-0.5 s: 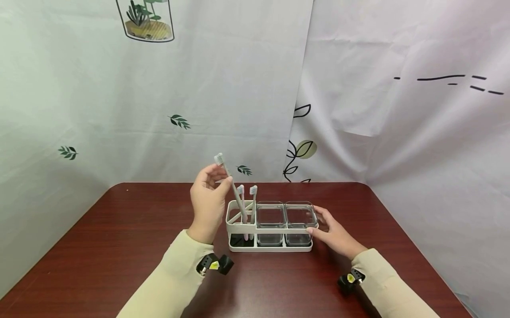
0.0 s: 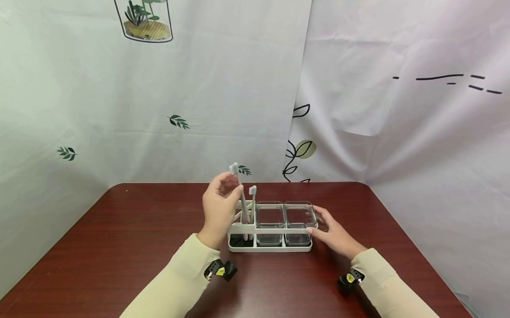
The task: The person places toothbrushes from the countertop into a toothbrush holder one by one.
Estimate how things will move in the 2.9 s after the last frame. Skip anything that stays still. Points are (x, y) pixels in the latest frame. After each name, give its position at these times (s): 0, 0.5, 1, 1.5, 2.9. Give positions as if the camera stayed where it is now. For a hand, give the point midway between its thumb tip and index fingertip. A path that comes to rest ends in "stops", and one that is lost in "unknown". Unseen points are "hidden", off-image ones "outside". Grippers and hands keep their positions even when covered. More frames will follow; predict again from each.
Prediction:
gray-white toothbrush: (242, 196) (245, 203) (248, 208) (249, 214) (251, 219)
left hand: (234, 181) (239, 189) (244, 196) (247, 204) (250, 210)

